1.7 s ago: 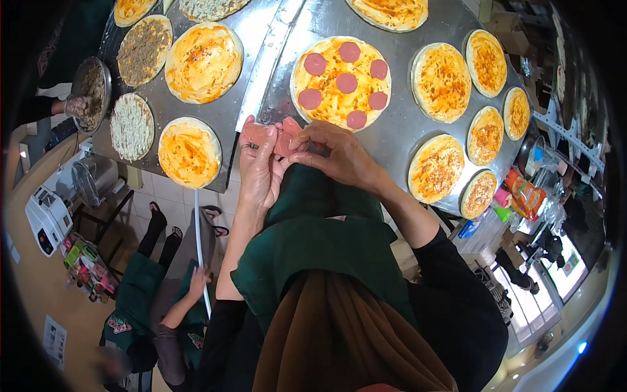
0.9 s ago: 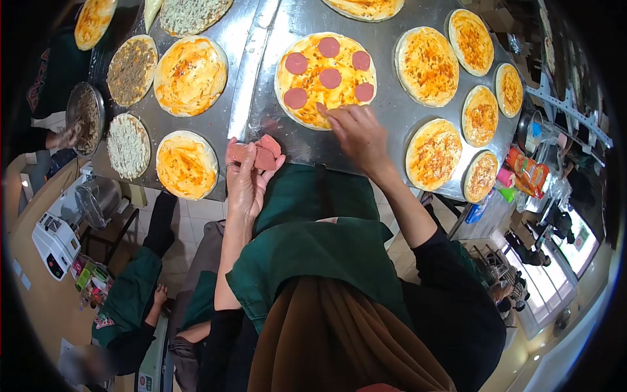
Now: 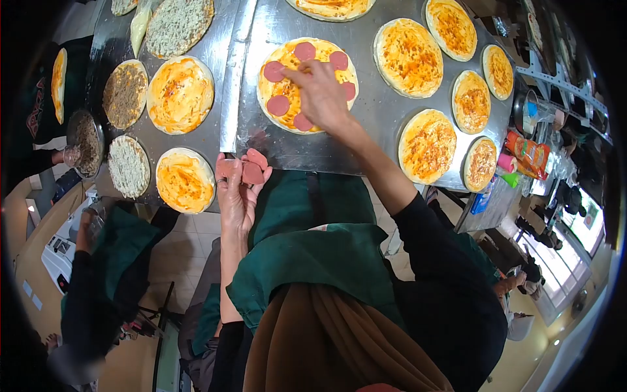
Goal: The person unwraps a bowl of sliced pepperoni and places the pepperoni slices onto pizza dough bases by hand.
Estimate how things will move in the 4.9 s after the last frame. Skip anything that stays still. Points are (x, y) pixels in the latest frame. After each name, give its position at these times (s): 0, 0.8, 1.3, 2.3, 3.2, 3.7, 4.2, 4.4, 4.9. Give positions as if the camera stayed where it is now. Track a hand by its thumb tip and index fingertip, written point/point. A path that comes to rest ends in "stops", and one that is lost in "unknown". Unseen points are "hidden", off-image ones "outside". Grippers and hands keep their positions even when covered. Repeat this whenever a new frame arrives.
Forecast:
stack of pepperoni slices: (243, 169) (243, 167) (243, 167) (238, 171) (244, 169) (246, 171) (228, 174) (227, 174) (230, 168)
pepperoni slice: (338, 61) (338, 60) (335, 54) (331, 53) (331, 52) (328, 52) (325, 50) stops
left hand: (237, 161)/(228, 152) (238, 160)/(228, 151) (238, 160)/(228, 150) (234, 165)/(221, 155) (236, 164)/(227, 155) (240, 166)/(228, 155) (222, 168)/(216, 155) (220, 168)/(215, 156) (224, 161)/(213, 147)
right hand: (305, 85)/(289, 71) (360, 73)/(343, 56) (358, 76)/(337, 56) (354, 72)/(336, 51) (351, 73)/(334, 50) (326, 69)/(309, 50) (346, 72)/(325, 50) (364, 82)/(348, 59) (356, 115)/(346, 94)

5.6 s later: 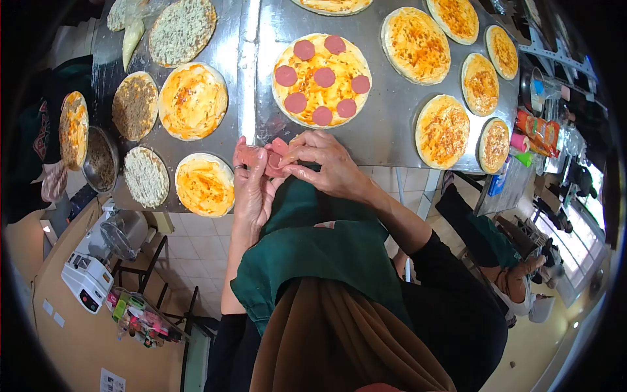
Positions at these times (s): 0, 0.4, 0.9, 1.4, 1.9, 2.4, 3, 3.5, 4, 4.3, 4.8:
stack of pepperoni slices: (263, 158) (250, 161) (249, 162) (247, 165) (246, 170) (252, 168) (267, 171) (274, 175) (276, 176) (294, 172) (334, 154)
pepperoni slice: (277, 162) (364, 60) (360, 60) stops
pepperoni slice: hidden hidden hidden hidden hidden hidden hidden (299, 169) (303, 174) (339, 160) (346, 165)
left hand: (259, 152)/(249, 139) (246, 155)/(233, 143) (245, 155)/(232, 144) (241, 158)/(231, 147) (240, 165)/(230, 151) (247, 163)/(236, 147) (261, 168)/(253, 143) (274, 174)/(263, 145) (282, 176)/(267, 145) (300, 170)/(287, 142) (336, 152)/(325, 126)
right hand: (292, 173)/(290, 162) (370, 63)/(372, 57) (355, 61)/(339, 47) (382, 100)/(368, 85) (374, 79)/(362, 62) (282, 187)/(280, 165) (291, 187)/(286, 164) (297, 192)/(299, 175) (306, 178)/(309, 163) (346, 160)/(340, 153) (377, 172)/(376, 157)

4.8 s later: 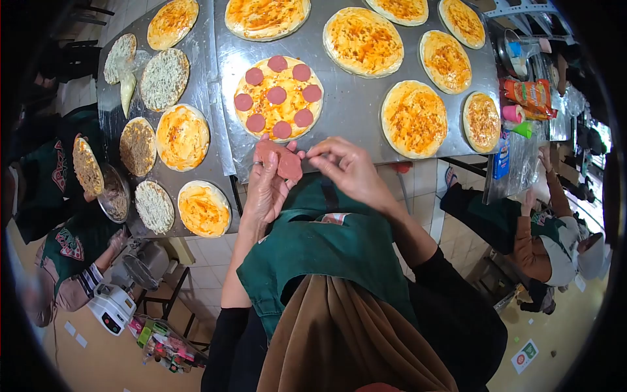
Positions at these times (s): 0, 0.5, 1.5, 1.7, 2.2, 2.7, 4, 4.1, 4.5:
stack of pepperoni slices: (276, 158) (303, 145) (305, 152) (301, 155) (287, 152) (272, 157) (211, 69) (210, 75) (211, 122)
pepperoni slice: hidden hidden (318, 153) (331, 143) (333, 148) stops
left hand: (269, 154)/(269, 136) (306, 140)/(288, 125) (311, 145)/(287, 137) (305, 146)/(283, 139) (284, 143)/(273, 137) (272, 150)/(260, 142) (201, 61)/(201, 61) (194, 67)/(198, 65) (194, 118)/(208, 107)
right hand: (317, 165)/(313, 152) (332, 165)/(331, 146) (337, 154)/(333, 149) (346, 142)/(341, 142) (356, 142)/(356, 138) (342, 147)/(344, 140) outside (279, 2)/outside (286, 182)/(282, 172)

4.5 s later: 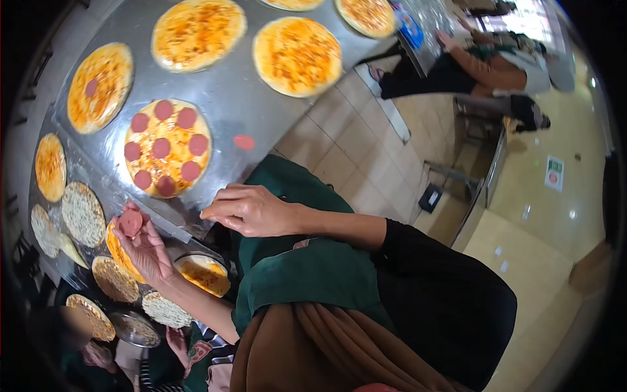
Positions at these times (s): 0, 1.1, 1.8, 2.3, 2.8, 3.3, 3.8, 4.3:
stack of pepperoni slices: (130, 222) (375, 102) (417, 14) (413, 11) (413, 43) (416, 70) (418, 107) (410, 60)
pepperoni slice: hidden hidden (417, 21) outside outside (302, 60) (246, 133) (248, 131)
left hand: (116, 234)/(118, 214) (389, 93)/(348, 73) (428, 6)/(395, 1) (419, 2)/(390, 2) (416, 39)/(392, 40) (424, 71)/(394, 79) (424, 112)/(403, 119) (421, 60)/(388, 68)
right hand: (219, 218)/(208, 214) (421, 124)/(423, 106) (445, 26)/(446, 18) outside outside (324, 42)/(314, 48) (274, 118)/(266, 125) (439, 46)/(427, 42)

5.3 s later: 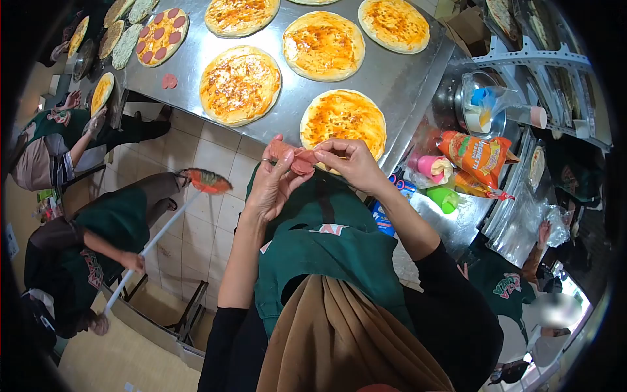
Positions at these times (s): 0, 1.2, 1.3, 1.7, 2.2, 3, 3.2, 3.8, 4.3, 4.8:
stack of pepperoni slices: (290, 158) (303, 164) (305, 164) (311, 167) (304, 163) (324, 164) (323, 164) (309, 161) (317, 158) (316, 161)
pepperoni slice: (308, 157) (345, 131) stops
pepperoni slice: hidden hidden (316, 174) (329, 170) (367, 156) stops
pepperoni slice: hidden hidden hidden hidden hidden hidden (333, 165) (378, 132) stops
left hand: (289, 152)/(281, 138) (307, 161)/(296, 146) (310, 163)/(300, 148) (315, 162)/(306, 150) (304, 157)/(301, 147) (327, 157)/(323, 149) (326, 156)/(322, 148) (308, 153)/(308, 146) (315, 150)/(315, 143) (314, 152)/(313, 145)
right hand: (317, 157)/(312, 155) (322, 181)/(324, 170) (327, 178)/(326, 172) (342, 169)/(337, 170) (371, 173)/(372, 163) (343, 180)/(344, 172) (349, 173)/(347, 168) (382, 146)/(382, 139) (331, 178)/(336, 166) (347, 158)/(345, 153)

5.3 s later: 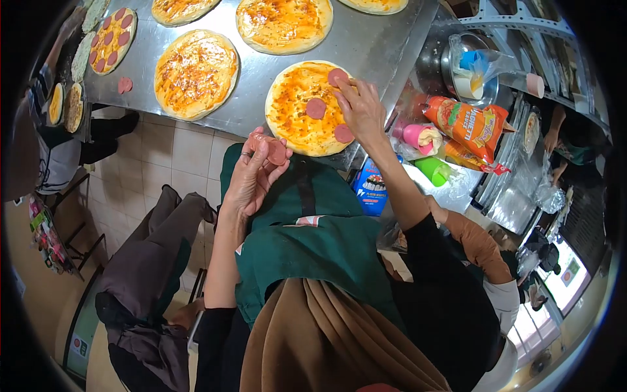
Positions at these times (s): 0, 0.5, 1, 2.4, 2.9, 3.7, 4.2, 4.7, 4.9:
stack of pepperoni slices: (267, 149) (274, 142) (272, 136) (254, 137) (251, 133) (242, 135) (252, 136) stops
pepperoni slice: hidden hidden (281, 143) (303, 71) stops
pepperoni slice: hidden hidden hidden hidden (259, 135) (277, 93) stops
left hand: (261, 140)/(265, 130) (269, 137)/(269, 127) (267, 133)/(264, 114) (246, 132)/(245, 118) (243, 130)/(241, 115) (232, 132)/(233, 123) (244, 131)/(243, 122) stops
right hand: (338, 94)/(340, 83) (288, 161)/(288, 144) (289, 146)/(290, 131) (304, 69)/(304, 60) (270, 148)/(268, 132) (287, 110)/(282, 100) (266, 151)/(269, 137) (272, 152)/(265, 136) (269, 150)/(263, 134)

